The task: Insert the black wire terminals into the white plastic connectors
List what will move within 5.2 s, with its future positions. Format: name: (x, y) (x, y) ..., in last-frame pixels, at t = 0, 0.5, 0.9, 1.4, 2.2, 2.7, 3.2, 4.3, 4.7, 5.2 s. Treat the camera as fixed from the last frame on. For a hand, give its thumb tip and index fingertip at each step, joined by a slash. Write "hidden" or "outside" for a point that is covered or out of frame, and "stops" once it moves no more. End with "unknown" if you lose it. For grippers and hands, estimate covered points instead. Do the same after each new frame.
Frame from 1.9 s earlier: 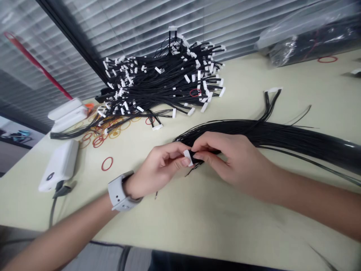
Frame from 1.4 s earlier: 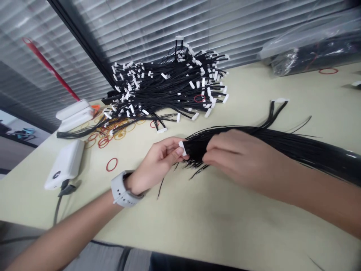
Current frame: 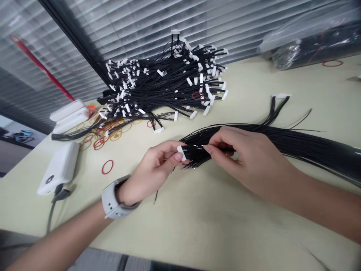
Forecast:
black wire harness with wide white connectors: (182, 153) (182, 153) (182, 155) (188, 163) (191, 167) (192, 171) (189, 163) (183, 153) stops
black wire with metal terminal: (204, 147) (203, 150) (203, 150) (199, 159) (199, 163) (199, 166) hidden hidden hidden hidden
black wire with metal terminal: hidden hidden hidden hidden hidden hidden hidden hidden (210, 175) (209, 166)
left hand: (186, 153)/(191, 150) (185, 154)/(191, 151) (186, 156)/(193, 154) (191, 163)/(196, 160) (195, 169)/(200, 167) (195, 173)/(198, 173) (194, 164)/(197, 164) (186, 153)/(191, 152) stops
right hand: (211, 147)/(215, 153) (209, 149)/(212, 157) (209, 149)/(211, 156) (206, 156)/(209, 164) (204, 159)/(208, 169) (203, 162)/(208, 173) (205, 163)/(205, 166) (229, 171)/(217, 173) (218, 168)/(221, 175) (216, 163)/(219, 172)

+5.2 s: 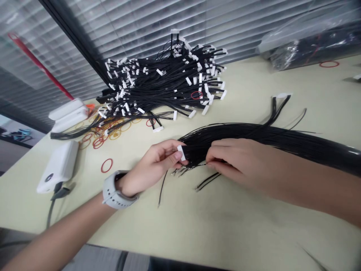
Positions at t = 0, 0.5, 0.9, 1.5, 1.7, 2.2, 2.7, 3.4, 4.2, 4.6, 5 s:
black wire harness with wide white connectors: (182, 153) (182, 152) (182, 152) (181, 153) (182, 153) (184, 155) (186, 158) (185, 160) (186, 156) (186, 159) (189, 163)
black wire with metal terminal: (207, 164) (206, 155) (208, 154) (207, 155) (207, 158) (204, 157) (202, 160) (196, 165) (195, 161) (193, 163) (192, 167)
left hand: (187, 153)/(190, 151) (186, 152)/(190, 150) (186, 152)/(191, 150) (186, 152)/(190, 151) (186, 152)/(190, 150) (188, 156)/(193, 153) (189, 158)/(195, 156) (191, 160)/(194, 160) (191, 156)/(194, 153) (193, 160)/(195, 156) (195, 165)/(195, 166)
right hand: (214, 161)/(217, 170) (208, 154)/(215, 163) (212, 156)/(218, 164) (213, 156)/(216, 163) (213, 157)/(218, 165) (211, 158)/(213, 163) (209, 160)/(211, 167) (199, 162)/(202, 168) (200, 157)/(198, 163) (201, 158)/(197, 165) (197, 164)/(191, 169)

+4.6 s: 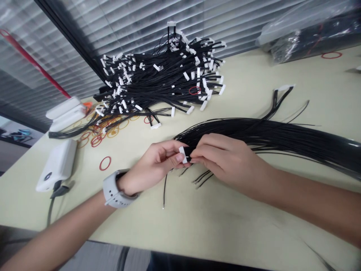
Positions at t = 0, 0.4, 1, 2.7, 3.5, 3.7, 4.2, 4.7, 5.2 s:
black wire harness with wide white connectors: (183, 155) (186, 159) (197, 118) hidden hidden hidden hidden hidden hidden
black wire harness with small white connectors: hidden hidden hidden hidden hidden hidden (206, 56) (200, 60) (205, 70)
left hand: (190, 156)/(193, 152) (192, 161)/(192, 162) (177, 158)/(185, 122) (239, 146)/(233, 117) (133, 127)/(127, 112) (125, 122)/(114, 105) (126, 116)/(125, 111) (123, 117)/(123, 119) (117, 111)/(120, 109)
right hand: (198, 153)/(194, 161) (194, 160)/(189, 165) (197, 134)/(205, 143) unknown

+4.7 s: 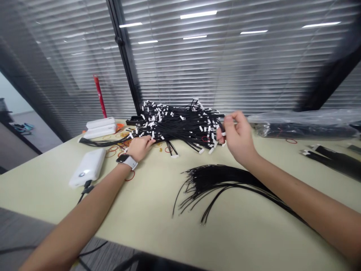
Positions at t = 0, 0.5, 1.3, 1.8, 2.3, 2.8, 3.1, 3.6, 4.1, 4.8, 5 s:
black wire harness with small white connectors: (222, 132) (222, 134) (190, 164) (188, 156) (191, 164) (194, 167) stops
left hand: (156, 142)/(153, 144) (156, 138)/(156, 137) (188, 170)/(194, 167) (187, 158)/(190, 154) (193, 166)/(195, 162) (197, 172)/(197, 169) (197, 173)/(196, 170) (198, 174)/(197, 172) (196, 171)/(196, 169) (198, 174)/(198, 172) (198, 174)/(199, 171)
right hand: (223, 116)/(225, 124) (223, 119)/(227, 127) (244, 152)/(245, 153) (218, 184)/(211, 189) (210, 178)/(205, 180) (212, 176)/(208, 178) (212, 177)/(210, 179) (213, 177)/(211, 180) (215, 173)/(212, 175) (212, 174)/(211, 177) (212, 175)/(212, 178)

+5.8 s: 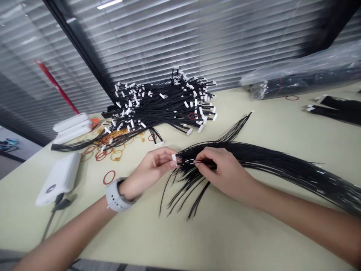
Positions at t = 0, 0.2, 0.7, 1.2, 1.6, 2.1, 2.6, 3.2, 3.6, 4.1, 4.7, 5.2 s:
black wire harness with small white connectors: (174, 157) (173, 157) (178, 162) (181, 165) (180, 164) (180, 164) (182, 168) (183, 169) (181, 164) (178, 159) stops
black wire with metal terminal: (196, 161) (194, 164) (194, 166) (193, 168) (193, 168) (192, 169) (191, 171) (191, 172) (194, 164) hidden hidden hidden
left hand: (180, 162)/(180, 158) (179, 161)/(179, 158) (183, 167)/(183, 164) (184, 170)/(186, 165) (184, 170)/(187, 165) (185, 171)/(186, 166) (186, 174)/(188, 169) (189, 176)/(192, 171) (185, 170)/(187, 165) (183, 166)/(184, 161) stops
right hand: (199, 161)/(199, 166) (199, 165)/(198, 169) (200, 167)/(199, 170) (198, 169)/(198, 172) (199, 170)/(198, 174) (198, 171)/(198, 175) (197, 173)/(196, 176) (198, 172)/(195, 176) (200, 164)/(194, 165) (199, 167)/(189, 167) (206, 185)/(209, 200) (211, 195)/(206, 198)

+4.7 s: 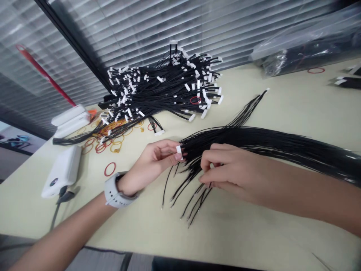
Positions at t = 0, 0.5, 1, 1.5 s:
black wire with metal terminal: hidden (204, 193) (200, 159) (204, 149)
right hand: (210, 176)/(213, 192) (215, 185)/(209, 189) (208, 158)/(203, 164) (208, 151)/(211, 157)

